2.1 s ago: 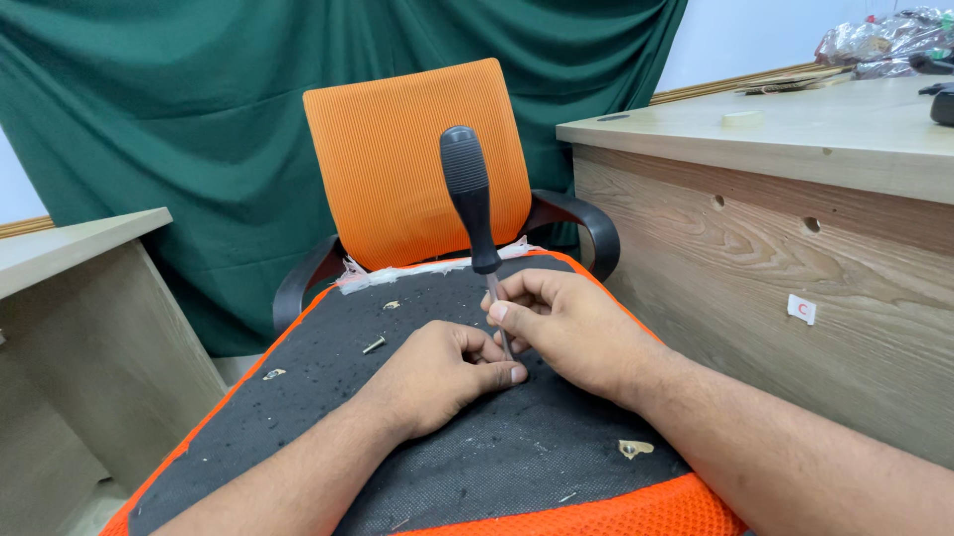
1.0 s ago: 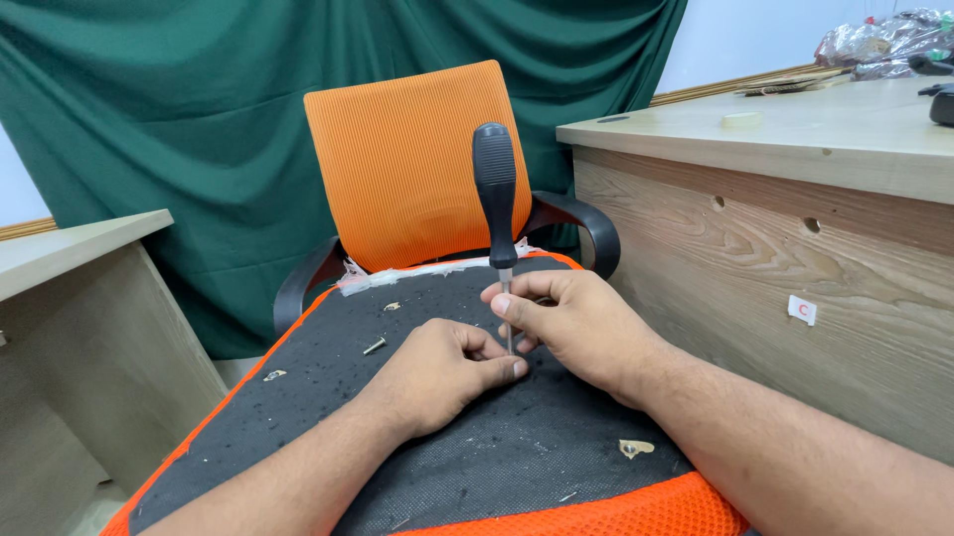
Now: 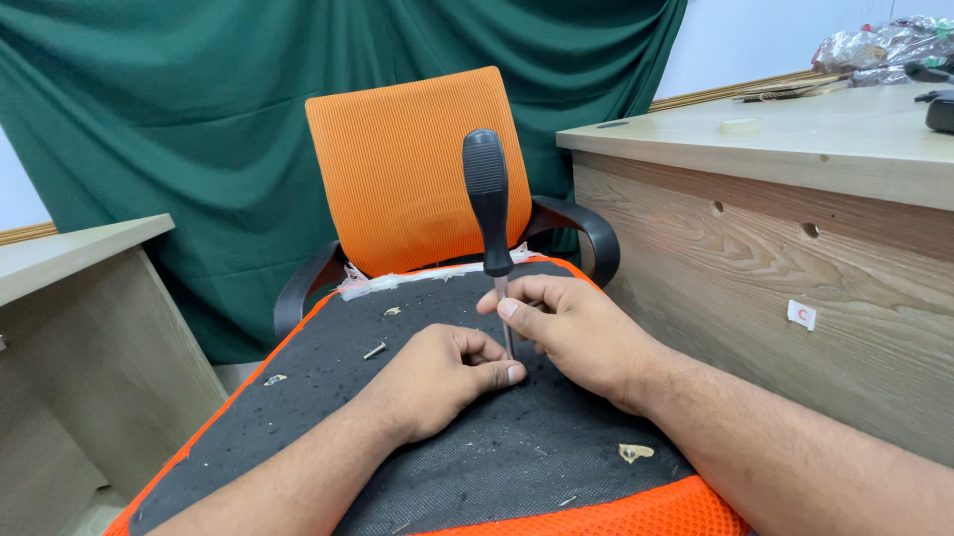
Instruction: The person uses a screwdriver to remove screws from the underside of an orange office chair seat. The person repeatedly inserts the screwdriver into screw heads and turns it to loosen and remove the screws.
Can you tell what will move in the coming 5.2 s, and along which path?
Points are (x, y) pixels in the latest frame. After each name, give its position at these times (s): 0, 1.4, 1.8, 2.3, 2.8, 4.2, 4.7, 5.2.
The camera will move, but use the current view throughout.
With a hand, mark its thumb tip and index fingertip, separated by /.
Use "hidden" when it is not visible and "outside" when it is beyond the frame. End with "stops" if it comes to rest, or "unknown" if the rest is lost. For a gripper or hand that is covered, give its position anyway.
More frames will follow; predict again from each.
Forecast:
black-handled screwdriver: (493, 238) (489, 239) (489, 239) (493, 237) (491, 237) (495, 237) (495, 239) (468, 250)
left hand: (518, 375)/(507, 382) (512, 381)/(496, 388) (507, 353)/(505, 377) (515, 345)/(514, 361) (517, 338)/(526, 346) (520, 350)/(515, 351) (519, 351)/(508, 358) (523, 351)/(513, 351)
right hand: (504, 306)/(487, 312) (502, 307)/(488, 331) (500, 307)/(490, 334) (507, 309)/(493, 332) (508, 310)/(492, 334) (508, 310)/(494, 336) stops

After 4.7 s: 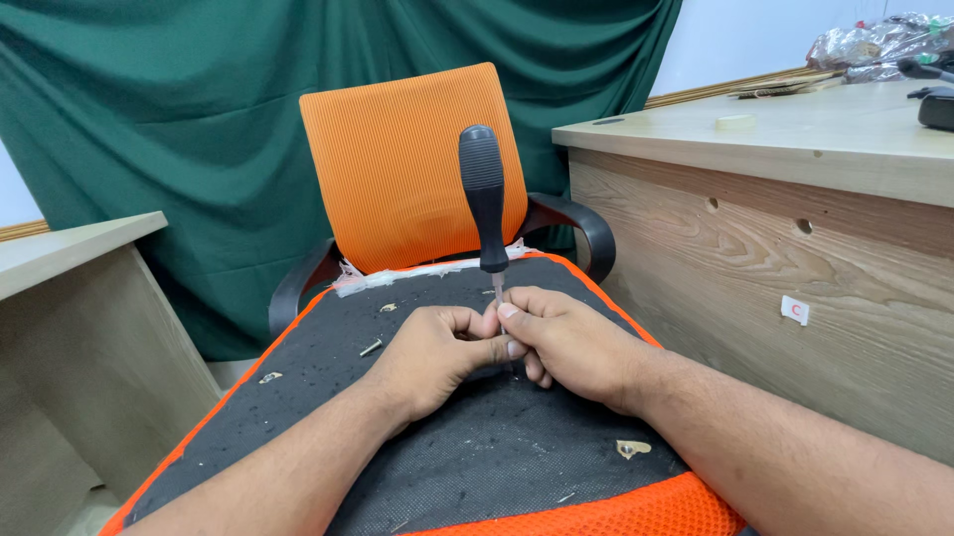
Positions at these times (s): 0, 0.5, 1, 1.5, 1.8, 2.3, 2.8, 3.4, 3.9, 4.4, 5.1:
black-handled screwdriver: (490, 237) (464, 248) (520, 246) (490, 268) (492, 263) (493, 255) (538, 216) (556, 218) (533, 223) (511, 231) (510, 236)
left hand: (515, 349)/(504, 357) (519, 349)/(509, 350) (501, 381)/(502, 374) (504, 378)/(509, 374) (506, 380)/(503, 379) (512, 384)/(514, 366) (523, 378)/(502, 367) (528, 374)/(493, 387) (528, 361)/(503, 384) (523, 372)/(507, 379) (525, 378)/(492, 387)
right hand: (505, 311)/(491, 337) (504, 309)/(495, 339) (524, 284)/(515, 321) (522, 287)/(517, 324) (526, 281)/(519, 321) (531, 279)/(519, 318) (545, 260)/(530, 282) (539, 265)/(529, 289) (513, 288)/(520, 313) (501, 304)/(509, 325) (508, 307)/(497, 332)

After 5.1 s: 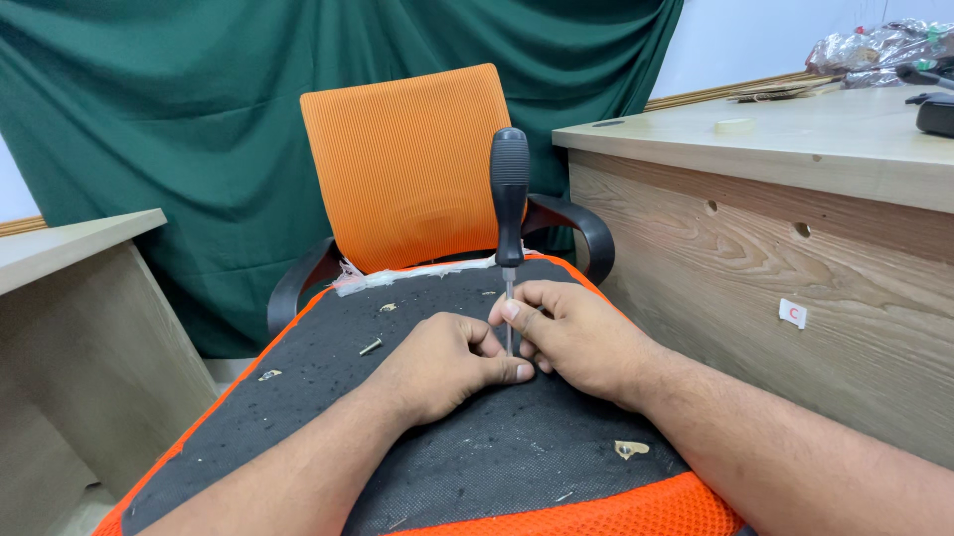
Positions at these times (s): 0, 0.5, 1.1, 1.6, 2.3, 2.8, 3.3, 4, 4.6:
black-handled screwdriver: (510, 235) (504, 233) (493, 235) (483, 237) (522, 233) (509, 232) (530, 205) (549, 211) (559, 207)
left hand: (523, 376)/(490, 385) (502, 351)/(507, 366) (529, 361)/(496, 368) (523, 359)/(528, 366) (524, 359)/(517, 357) (526, 366)/(499, 374) (508, 383)/(510, 373) (500, 384)/(489, 366) (526, 385)/(494, 369)
right hand: (507, 305)/(496, 330) (501, 306)/(492, 333) (500, 314)/(488, 341) (497, 318)/(490, 341) (511, 311)/(501, 336) (503, 316)/(495, 341) (527, 285)/(514, 304) (528, 287)/(513, 306) (535, 282)/(523, 300)

